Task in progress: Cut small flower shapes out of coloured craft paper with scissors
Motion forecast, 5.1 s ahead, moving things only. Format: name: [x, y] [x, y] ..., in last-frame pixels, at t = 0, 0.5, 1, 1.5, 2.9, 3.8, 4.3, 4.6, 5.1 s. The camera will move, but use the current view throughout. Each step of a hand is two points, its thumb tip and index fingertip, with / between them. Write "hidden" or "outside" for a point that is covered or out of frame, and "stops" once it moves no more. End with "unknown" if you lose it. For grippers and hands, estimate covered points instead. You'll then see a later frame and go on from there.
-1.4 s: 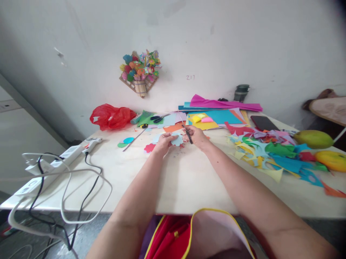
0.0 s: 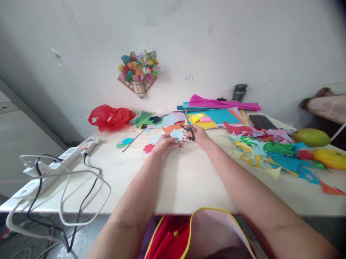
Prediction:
light blue paper flower: [177, 135] [177, 133] [171, 129] [169, 128] [171, 135] [172, 134] stops
black-handled scissors: [190, 128] [188, 129] [187, 131] [186, 135] [185, 140] stops
left hand: [178, 139]/[178, 136] [177, 137]/[176, 135] [174, 133]/[171, 133] [173, 133]/[170, 132] [171, 139]/[171, 136] [172, 139]/[171, 139] [171, 137]/[169, 138] stops
right hand: [181, 133]/[186, 128] [181, 134]/[184, 129] [180, 135]/[184, 132] [179, 139]/[185, 141] [182, 146]/[183, 148] stops

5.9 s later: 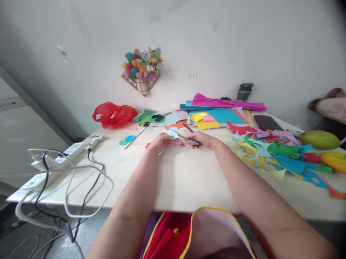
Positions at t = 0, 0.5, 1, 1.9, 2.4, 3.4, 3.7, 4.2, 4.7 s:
light blue paper flower: [172, 132] [171, 131] [171, 129] [172, 130] [172, 130] [173, 129] [175, 131] [177, 133] [178, 137]
black-handled scissors: [187, 138] [186, 137] [186, 136] [185, 136] [185, 136] [186, 137] [190, 131] [189, 128] [187, 129]
left hand: [173, 137]/[176, 136] [174, 135]/[174, 133] [175, 133]/[174, 132] [175, 134]/[175, 132] [175, 133]/[175, 131] [177, 133]/[174, 132] [179, 134]/[177, 134] stops
right hand: [182, 143]/[186, 145] [182, 142]/[187, 144] [180, 141]/[186, 143] [180, 142]/[183, 141] [180, 142]/[183, 141] [185, 141]/[187, 139] [183, 134]/[186, 130] stops

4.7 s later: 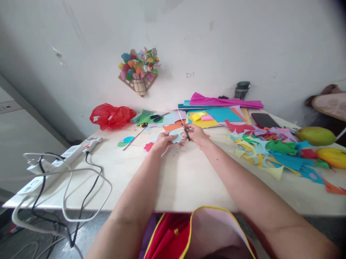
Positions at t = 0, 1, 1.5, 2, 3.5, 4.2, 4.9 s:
light blue paper flower: [176, 137] [177, 137] [174, 135] [174, 134] [170, 133] stops
black-handled scissors: [185, 129] [185, 129] [188, 128] [187, 127] [186, 137] stops
right hand: [182, 134]/[183, 128] [182, 134]/[183, 127] [186, 131]/[187, 126] [182, 133]/[184, 126] [180, 140]/[184, 140] stops

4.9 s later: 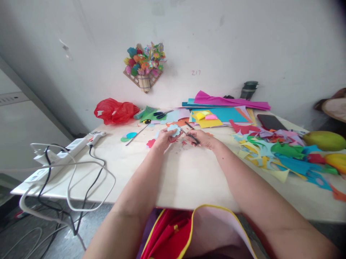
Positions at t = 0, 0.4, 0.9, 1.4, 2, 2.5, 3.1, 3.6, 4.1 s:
light blue paper flower: [174, 130] [174, 130] [174, 130] [173, 130] [174, 130] [178, 132] [183, 136] [181, 132] [182, 135]
black-handled scissors: [189, 136] [189, 136] [189, 136] [190, 136] [191, 128] [192, 128] [194, 124] [191, 134] [194, 127]
left hand: [178, 130]/[177, 128] [177, 130]/[176, 128] [177, 130]/[176, 128] [177, 130]/[176, 128] [178, 130]/[177, 128] [183, 132]/[181, 131] [185, 136]/[181, 137] [182, 132]/[180, 135] [184, 136]/[179, 137]
right hand: [185, 139]/[187, 139] [184, 139]/[187, 140] [184, 139]/[187, 140] [184, 141]/[186, 139] [183, 136]/[186, 131] [182, 131]/[187, 126] [185, 128]/[189, 125] [185, 137]/[188, 138] [187, 134]/[190, 128]

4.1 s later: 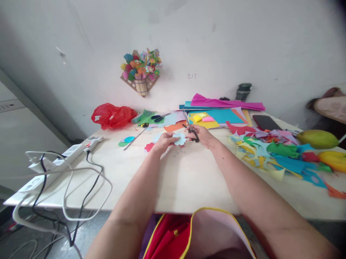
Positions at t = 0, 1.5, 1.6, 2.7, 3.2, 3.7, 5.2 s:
light blue paper flower: [180, 138] [173, 131] [173, 131] [173, 132] [173, 132] [172, 132] [175, 135]
black-handled scissors: [191, 129] [188, 137] stops
left hand: [181, 139]/[177, 140] [177, 134]/[175, 132] [177, 134]/[175, 132] [177, 134]/[175, 133] [176, 134]/[175, 133] [176, 134]/[174, 132] [177, 135]/[175, 136]
right hand: [185, 136]/[187, 130] [183, 141]/[188, 143] [183, 140]/[188, 143] [182, 142]/[187, 143] [183, 140]/[186, 142] [183, 142]/[183, 142] [182, 143]/[183, 142]

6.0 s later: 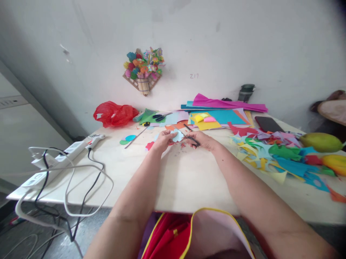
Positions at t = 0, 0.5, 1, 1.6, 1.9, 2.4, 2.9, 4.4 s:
black-handled scissors: [189, 137] [188, 138] [188, 137] [187, 138] [187, 137] [186, 137] [187, 137] [191, 130]
right hand: [181, 143]/[184, 142] [181, 143]/[183, 142] [180, 142]/[183, 142] [180, 142]/[183, 142] [179, 141]/[182, 141] [179, 142]/[182, 142] [180, 142]/[183, 142] [182, 136]/[186, 130]

